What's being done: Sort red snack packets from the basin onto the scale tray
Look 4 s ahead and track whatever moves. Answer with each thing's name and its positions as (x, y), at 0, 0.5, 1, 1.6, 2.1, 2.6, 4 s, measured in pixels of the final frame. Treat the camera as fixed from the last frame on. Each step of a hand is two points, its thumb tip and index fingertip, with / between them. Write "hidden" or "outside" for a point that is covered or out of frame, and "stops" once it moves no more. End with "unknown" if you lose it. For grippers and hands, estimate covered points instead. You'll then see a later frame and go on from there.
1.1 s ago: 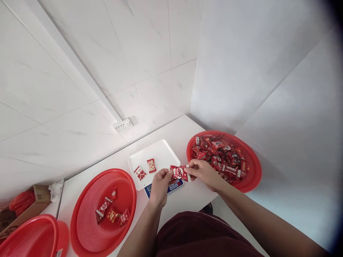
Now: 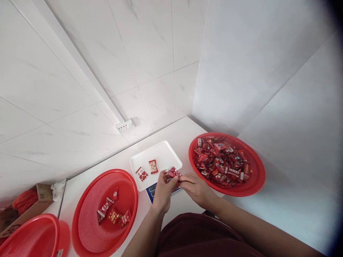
crimson snack packet with white print: (173, 173) (178, 188) (165, 166) stops
dark red snack packet with white logo: hidden hidden hidden hidden (186, 171) (165, 177) (149, 176)
red snack packet with round logo: hidden hidden hidden hidden (190, 171) (172, 182) (181, 189)
maroon snack packet: hidden hidden hidden hidden (201, 179) (185, 188) (193, 194)
left hand: (177, 175)/(173, 171) (177, 190)/(170, 183) (159, 188)/(153, 185) (166, 187)/(163, 185) (178, 183)/(180, 178) (164, 182)/(166, 179) (151, 189)/(153, 191)
right hand: (182, 186)/(176, 190) (176, 183)/(179, 185) (192, 166)/(190, 159) (213, 162)/(212, 160) (191, 169)/(191, 172) (173, 178)/(172, 180) (181, 185)/(183, 188)

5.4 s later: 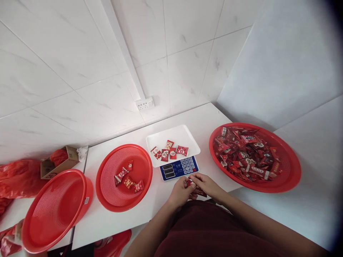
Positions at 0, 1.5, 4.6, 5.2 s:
small orange-red candy packet: hidden (193, 174) (177, 140) (177, 140)
maroon snack packet: (197, 191) (179, 183) (224, 165) (224, 165)
left hand: (199, 182)/(192, 183) (176, 174)/(177, 172) (117, 170)/(115, 166) (156, 160)/(150, 151)
right hand: (189, 176)/(189, 181) (192, 169)/(191, 166) (220, 156)/(220, 156) (220, 157)/(218, 156)

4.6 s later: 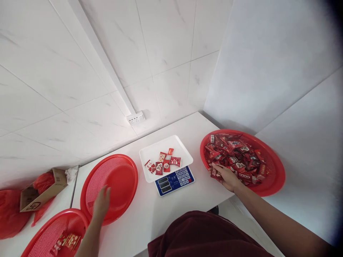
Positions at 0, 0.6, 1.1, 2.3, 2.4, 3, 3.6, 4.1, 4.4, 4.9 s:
red and white patterned snack packet: (150, 166) (150, 166) (152, 165) (135, 195) stops
dark red snack packet with white logo: (159, 168) (159, 168) (158, 166) (124, 193) (125, 194) (131, 198) (132, 199) (120, 211) stops
left hand: (110, 191)/(107, 187) (150, 176)/(143, 167) (159, 170)/(157, 160) (127, 193)/(128, 193) (127, 192)/(128, 194) (133, 197)/(133, 197) (134, 201)/(134, 199) (140, 186)/(139, 181) (165, 170)/(163, 161) (166, 168)/(165, 168)

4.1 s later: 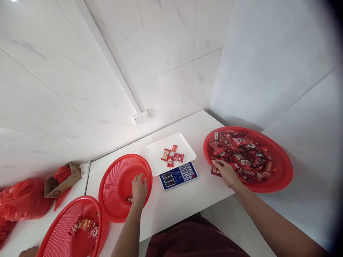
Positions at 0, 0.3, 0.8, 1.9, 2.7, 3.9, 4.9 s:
crimson snack packet with white print: (179, 157) (179, 157) (179, 157) (179, 157) (178, 157) (120, 183) (120, 183)
red snack packet with round logo: (170, 161) (170, 161) (170, 162) hidden (133, 190) stops
left hand: (145, 178)/(145, 174) (168, 165)/(167, 157) (170, 163)/(169, 162) unknown
right hand: (212, 162)/(212, 162) (211, 161)/(212, 161) (211, 161)/(212, 161) (211, 163)/(212, 163) (179, 159)/(182, 155) (169, 166)/(167, 166) unknown

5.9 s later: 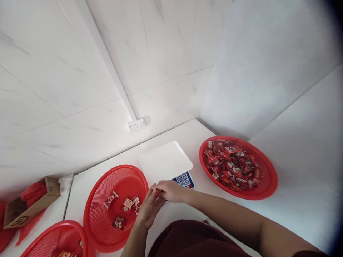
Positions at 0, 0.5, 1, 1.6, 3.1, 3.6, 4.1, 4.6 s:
small orange-red candy packet: hidden hidden hidden hidden hidden (162, 186) (157, 195) (157, 185)
maroon snack packet: hidden (184, 189) (191, 197) (173, 190) (172, 181) (158, 183) (154, 192) (159, 182)
small orange-red candy packet: hidden hidden hidden hidden (176, 185) (173, 186) (168, 171) (168, 171)
long red snack packet with white lettering: hidden hidden hidden hidden (184, 182) (180, 178) (175, 166) (170, 180)
left hand: (156, 189)/(157, 186) (141, 190)/(133, 186) (190, 193)/(191, 194) (171, 193)/(171, 193) (174, 185)/(177, 182) (161, 181)/(162, 183) (155, 190)/(156, 191) (164, 186)/(164, 184)
right hand: (160, 193)/(152, 191) (178, 182)/(177, 175) (187, 187)/(182, 187) (226, 183)/(229, 167) (177, 189)/(176, 186) (176, 185)/(175, 179) (173, 172)/(173, 168) (172, 184)/(173, 186)

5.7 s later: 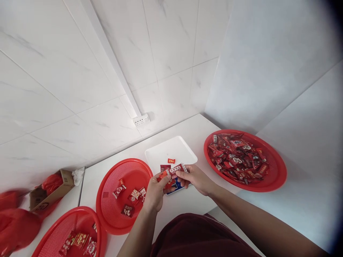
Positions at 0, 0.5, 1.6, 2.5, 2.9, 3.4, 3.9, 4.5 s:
long red snack packet with white lettering: (177, 169) (179, 170) (178, 168) (184, 180) (181, 165) stops
left hand: (171, 175)/(172, 173) (173, 175)/(175, 173) (176, 169)/(180, 167) (180, 171)/(182, 173) (176, 166)/(178, 167) (178, 168)/(179, 170) stops
right hand: (175, 172)/(177, 177) (177, 168)/(178, 178) (188, 176)/(176, 163) (181, 174)/(177, 171) (185, 164)/(183, 164) stops

